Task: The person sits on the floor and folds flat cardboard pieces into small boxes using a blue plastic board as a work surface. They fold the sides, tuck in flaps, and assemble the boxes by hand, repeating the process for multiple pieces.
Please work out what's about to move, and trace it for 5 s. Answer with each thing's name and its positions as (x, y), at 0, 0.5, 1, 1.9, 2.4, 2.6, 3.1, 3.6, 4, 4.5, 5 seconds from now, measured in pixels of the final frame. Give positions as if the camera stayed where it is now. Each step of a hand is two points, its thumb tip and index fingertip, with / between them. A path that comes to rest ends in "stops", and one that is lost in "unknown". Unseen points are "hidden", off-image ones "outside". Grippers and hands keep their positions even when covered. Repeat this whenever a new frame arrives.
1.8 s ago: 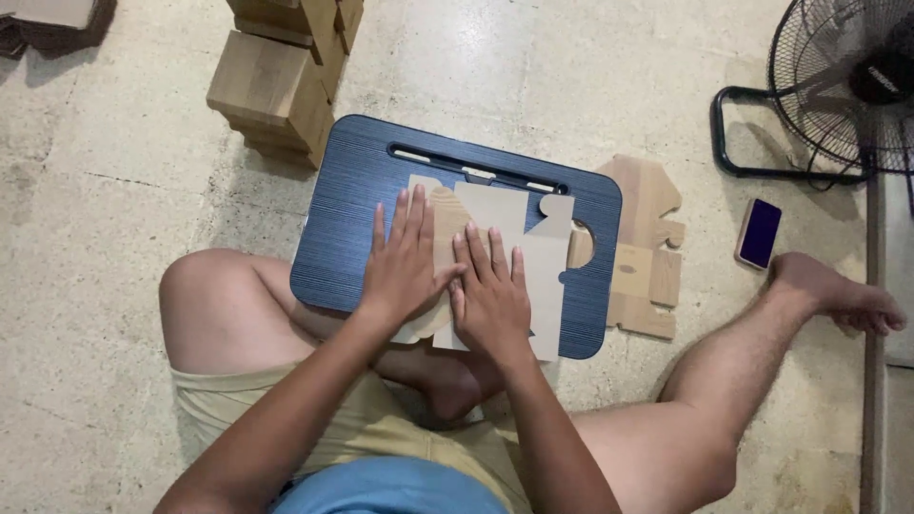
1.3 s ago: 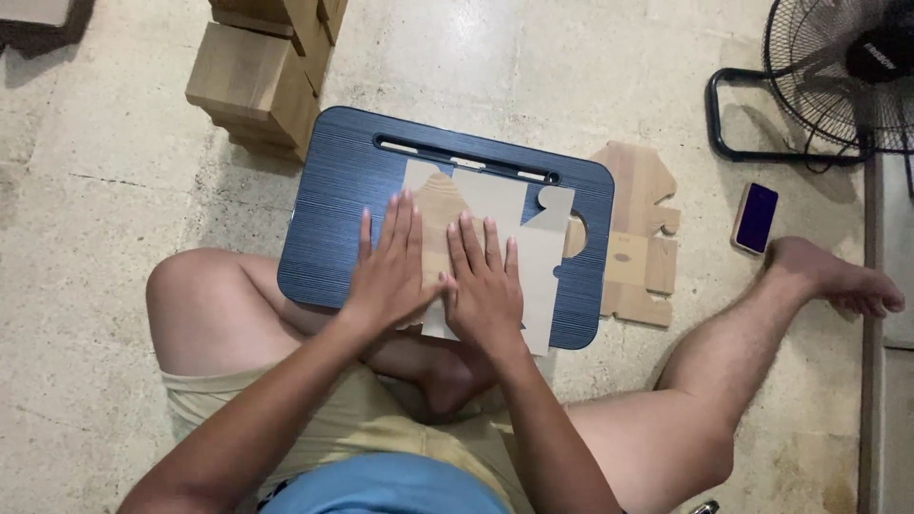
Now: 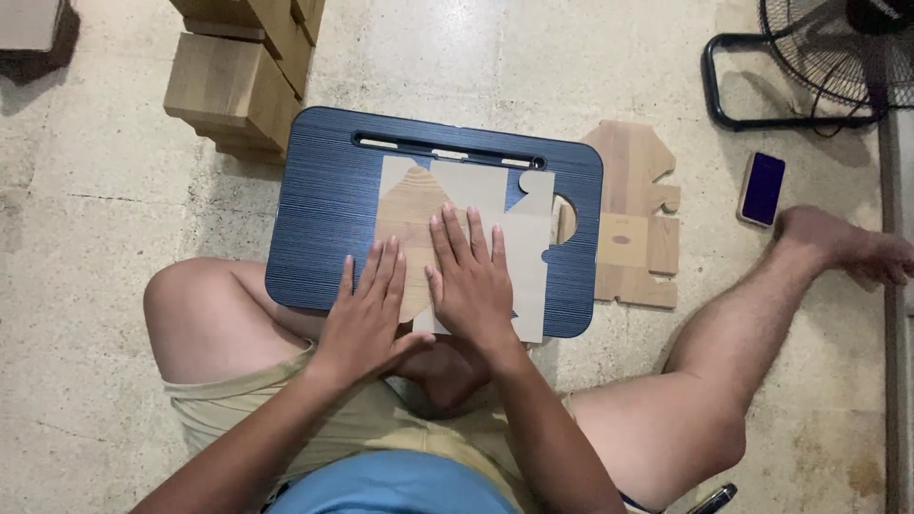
wood-patterned cardboard box blank: (460, 247) (459, 246) (449, 244) (430, 250) (427, 251) (427, 249) (424, 247) (428, 241) stops
left hand: (439, 340)/(406, 254) (419, 293)/(402, 226) (416, 276)/(392, 235) (449, 294)/(460, 244) (447, 296)/(466, 250) (447, 298)/(464, 249) (402, 240)/(421, 211) (402, 275)/(414, 241) (402, 267)/(423, 242) (404, 266)/(425, 244) (367, 256)/(379, 243)
right hand: (427, 266)/(431, 219) (494, 272)/(505, 221) (487, 294)/(498, 241) (531, 305)/(522, 259) (491, 267)/(515, 223) (454, 274)/(476, 224) (453, 325)/(473, 256) (469, 284)/(453, 265) (413, 299)/(426, 246) (404, 309)/(443, 247) (389, 375)/(371, 290)

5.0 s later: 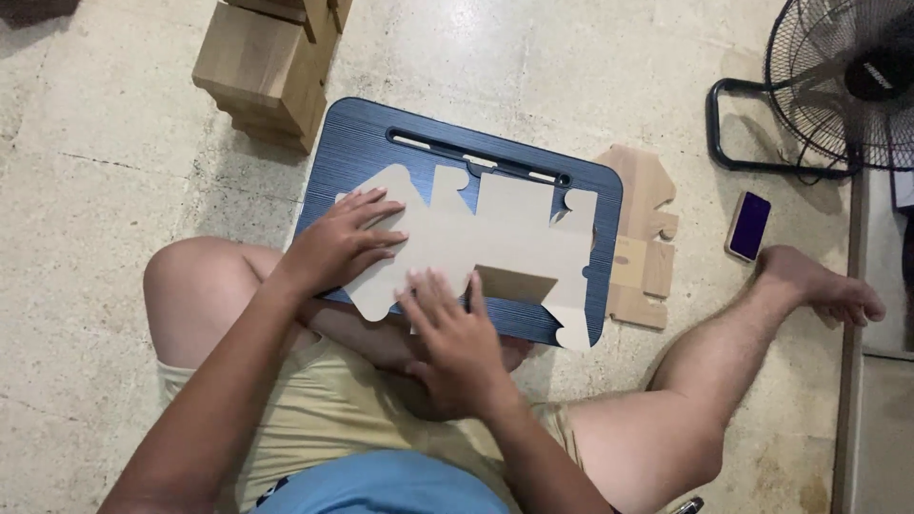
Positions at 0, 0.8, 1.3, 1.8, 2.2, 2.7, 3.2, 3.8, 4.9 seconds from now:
left hand: (391, 253)/(405, 241) (391, 243)/(394, 236) (386, 242)/(385, 237) (376, 237)/(376, 237) (380, 235)/(380, 239) (387, 256)/(380, 252) (387, 259)/(379, 244) (391, 261)/(381, 222) (438, 285)/(414, 206)
right hand: (404, 373)/(399, 289) (425, 301)/(437, 272) (373, 326)/(374, 277) (381, 274)/(371, 251) (401, 305)/(394, 266) (422, 237)/(419, 188) (401, 232)/(382, 210) (440, 273)/(420, 223) (431, 256)/(434, 220)

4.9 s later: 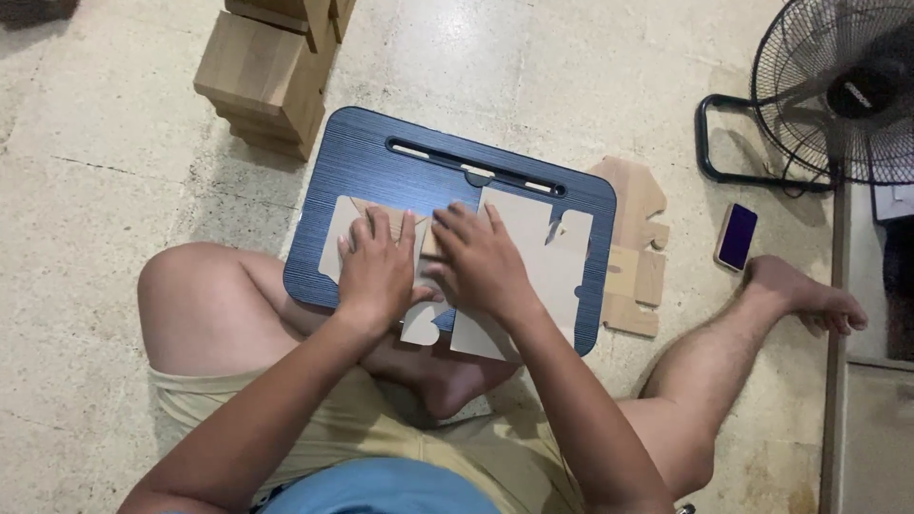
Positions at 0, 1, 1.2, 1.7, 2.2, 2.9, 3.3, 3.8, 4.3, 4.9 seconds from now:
wood-patterned cardboard box blank: (457, 267) (447, 271) (443, 268) (438, 266) (432, 270) (430, 266) (428, 267) (429, 269) (439, 260) (447, 257)
left hand: (434, 294)/(411, 216) (457, 289)/(408, 220) (461, 294)/(406, 224) (458, 290)/(404, 224) (453, 291)/(434, 222) (450, 285)/(437, 220) (449, 286)/(436, 219) (454, 362)/(446, 297) (470, 287)/(474, 286) (487, 291)/(491, 292)
right hand: (427, 265)/(431, 230) (483, 254)/(506, 191) (482, 263)/(492, 238) (456, 291)/(468, 244) (532, 257)/(548, 233) (543, 307)/(527, 266) (580, 317)/(558, 305) (536, 355)/(532, 326) (544, 327)/(534, 324) (532, 299)/(531, 295)

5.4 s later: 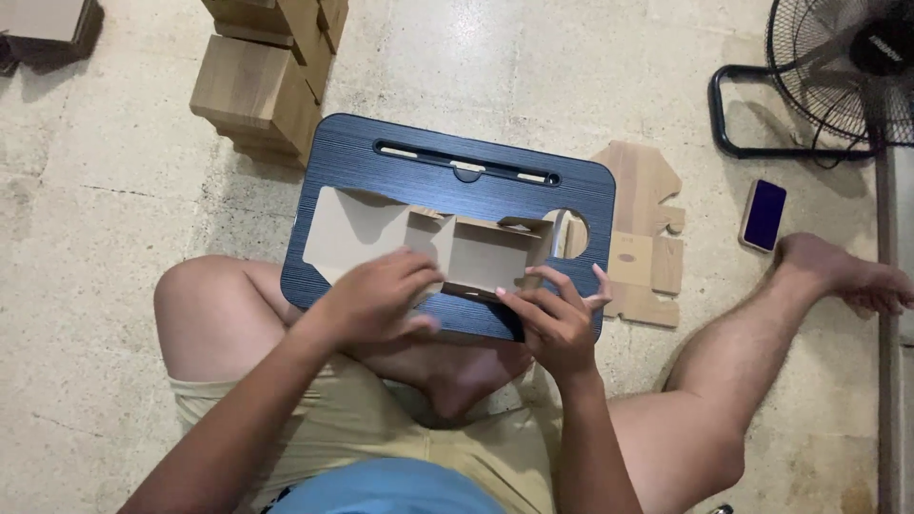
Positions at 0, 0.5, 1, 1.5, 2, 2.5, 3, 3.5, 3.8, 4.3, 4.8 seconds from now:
wood-patterned cardboard box blank: (433, 250) (432, 252) (438, 245) (441, 238) (452, 237) (478, 223) (477, 222) (499, 223) (497, 227) (507, 228) (506, 231)
left hand: (433, 331)/(436, 284) (402, 309)/(407, 301) (436, 289)/(436, 285) (440, 292)/(449, 276) (470, 285)/(478, 286) (472, 332)/(463, 279) (451, 293)/(438, 271) (455, 285)/(462, 281) (453, 286)/(460, 286) (450, 282)/(459, 282) (449, 280)/(459, 282)
right hand: (514, 293)/(490, 292) (513, 293)/(493, 292) (523, 288)/(505, 287) (514, 290)/(492, 295) (508, 293)/(493, 292) (500, 310)/(479, 299) (502, 276)/(485, 272) (501, 277)/(494, 278) (493, 278)/(480, 273) (491, 281)/(480, 279) (482, 279)/(469, 282)

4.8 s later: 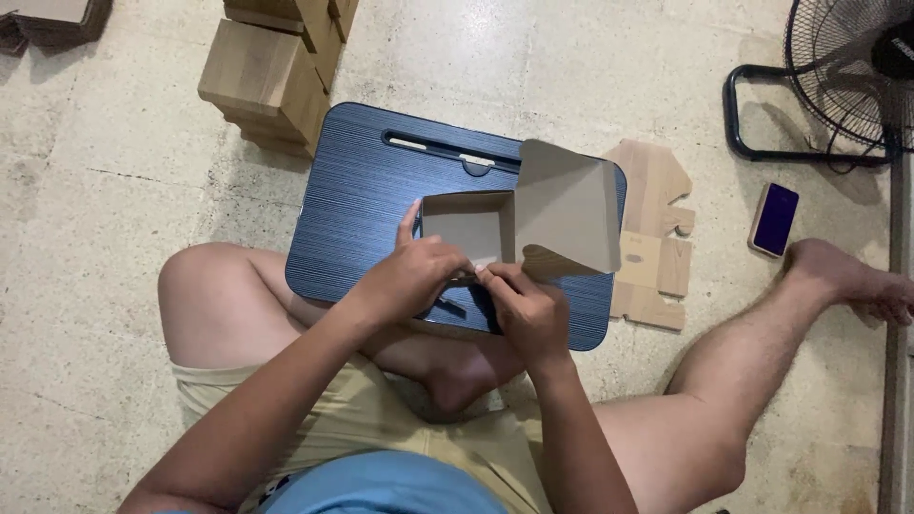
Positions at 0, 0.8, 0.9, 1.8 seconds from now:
wood-patterned cardboard box blank: (514, 226) (511, 225) (510, 225) (477, 277)
left hand: (455, 274)/(465, 276) (441, 266)/(439, 267) (446, 267)/(443, 267) (473, 312)/(415, 244)
right hand: (488, 274)/(475, 277) (493, 272)/(479, 278) (493, 272)/(480, 278) (487, 303)/(487, 288)

